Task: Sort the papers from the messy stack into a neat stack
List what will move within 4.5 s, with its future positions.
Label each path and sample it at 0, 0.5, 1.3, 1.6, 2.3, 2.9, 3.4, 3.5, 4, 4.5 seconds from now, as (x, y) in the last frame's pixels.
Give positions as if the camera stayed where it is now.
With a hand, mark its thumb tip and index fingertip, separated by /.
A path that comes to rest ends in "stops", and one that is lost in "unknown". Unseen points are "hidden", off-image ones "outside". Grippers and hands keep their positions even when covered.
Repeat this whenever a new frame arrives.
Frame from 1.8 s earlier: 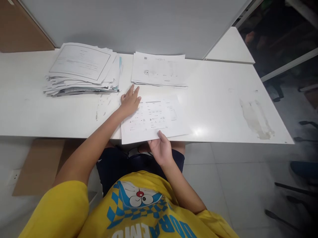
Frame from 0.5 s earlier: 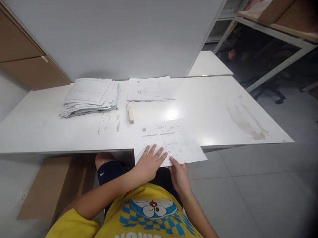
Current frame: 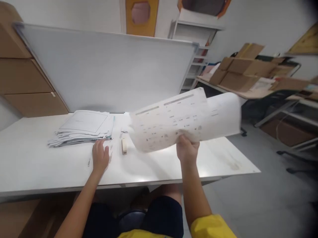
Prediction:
printed invoice sheets with QR code: (181, 120) (144, 126) stops
white sheets with black border: (84, 122) (84, 122) (84, 122) (84, 122) (84, 122) (84, 122) (92, 122) (89, 121) (84, 122) (83, 123)
left hand: (106, 147)/(106, 140) (110, 148)/(114, 148) (112, 149)/(111, 157) (112, 149)/(111, 157) (114, 149)/(111, 157) (114, 148)/(112, 155) (102, 137)/(93, 128) (102, 135)/(96, 124) (90, 132)/(85, 128) (88, 136)/(88, 135)
right hand: (181, 137)/(182, 129) (145, 130)/(147, 131) (155, 129)/(154, 134) (147, 132)/(147, 135) (137, 136)/(134, 135) (129, 138)/(126, 133) (133, 161)/(128, 155) (133, 167)/(127, 160) (133, 168)/(127, 164) (134, 166)/(128, 164)

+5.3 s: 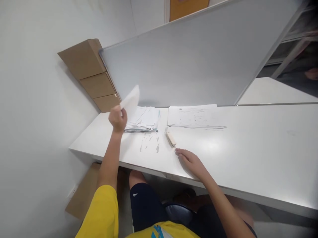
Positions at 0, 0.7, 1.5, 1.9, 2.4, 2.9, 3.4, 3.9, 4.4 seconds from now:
white sheets with black border: (129, 104) (134, 115) (137, 118) (188, 155) (235, 187) (229, 173) (228, 171) (231, 168) (229, 170)
left hand: (123, 110)/(125, 108) (136, 125)/(137, 119) (141, 125)/(140, 128) (206, 182)/(206, 179) (235, 201)/(239, 183) (198, 168)/(211, 162) (194, 162)/(204, 156) (202, 188)/(199, 170) (196, 186)/(201, 171)
right hand: (181, 155)/(175, 152) (181, 152)/(175, 150) (181, 151)/(175, 150) (224, 173)/(214, 165) (282, 193)/(291, 185) (283, 173)/(277, 169) (207, 190)/(207, 170) (214, 184)/(214, 166) (214, 185)/(212, 166)

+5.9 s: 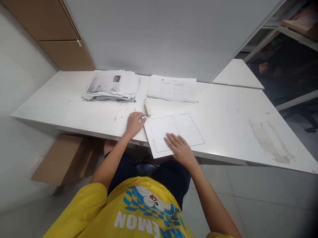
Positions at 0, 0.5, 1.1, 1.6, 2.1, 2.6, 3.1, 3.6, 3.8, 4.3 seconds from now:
white sheets with black border: (174, 134) (173, 133) (173, 134) (195, 142) (217, 79) (170, 86) stops
white sheets with a dark photo print: (108, 83) (108, 83) (108, 83) (108, 83) (108, 83) (108, 83) (108, 83) (108, 83) (104, 85) (113, 87)
left hand: (144, 119)/(145, 117) (147, 121)/(150, 110) (146, 120)/(151, 112) (137, 111)/(140, 101) (133, 110)/(134, 101) (133, 110)/(137, 105) (134, 111)/(138, 108) (129, 105)/(131, 99) (118, 92)/(110, 84) (117, 102)/(119, 95)
right hand: (174, 150)/(164, 138) (173, 149)/(163, 136) (172, 148)/(162, 135) (195, 153)/(193, 140) (195, 97)/(194, 87) (160, 96)/(160, 92) (160, 97)/(162, 92) (169, 107)/(172, 101) (171, 109)/(174, 103) (169, 111)/(170, 104)

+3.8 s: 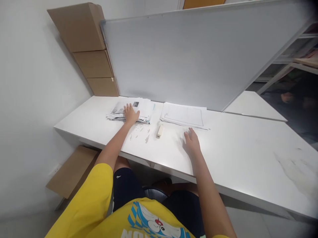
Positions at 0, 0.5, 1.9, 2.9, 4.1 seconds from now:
white sheets with a dark photo print: (128, 108) (135, 110) (165, 118) (182, 161) (184, 155)
left hand: (138, 113)/(132, 107) (136, 122)/(138, 116) (134, 112)/(133, 113) (194, 182)/(201, 178) (164, 141)/(164, 138)
right hand: (185, 133)/(188, 128) (183, 134)/(185, 128) (161, 130)/(163, 123) (203, 156)/(202, 149) (208, 155)/(208, 148)

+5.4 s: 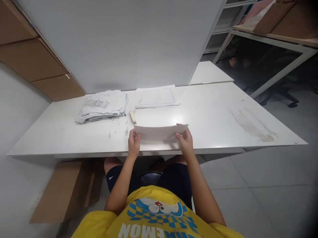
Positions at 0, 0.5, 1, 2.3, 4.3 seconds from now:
white sheets with a dark photo print: (160, 134) (154, 139) (148, 133) (151, 128) (152, 101)
white sheets with printed tables: (97, 104) (97, 104) (97, 104) (97, 104) (95, 112)
left hand: (139, 133)/(140, 131) (135, 142)/(131, 132) (133, 137)/(134, 131) (132, 128)/(137, 123) (107, 117)/(105, 112)
right hand: (176, 132)/(176, 127) (173, 138)/(170, 136) (166, 129)/(162, 125) (168, 126)/(164, 120) unknown

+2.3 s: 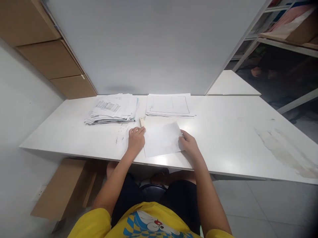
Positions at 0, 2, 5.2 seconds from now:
white sheets with a dark photo print: (162, 139) (165, 107) (165, 107)
white sheets with printed tables: (107, 106) (106, 114) (182, 178)
left hand: (141, 135)/(147, 131) (116, 120)/(115, 115) (161, 171)/(160, 167)

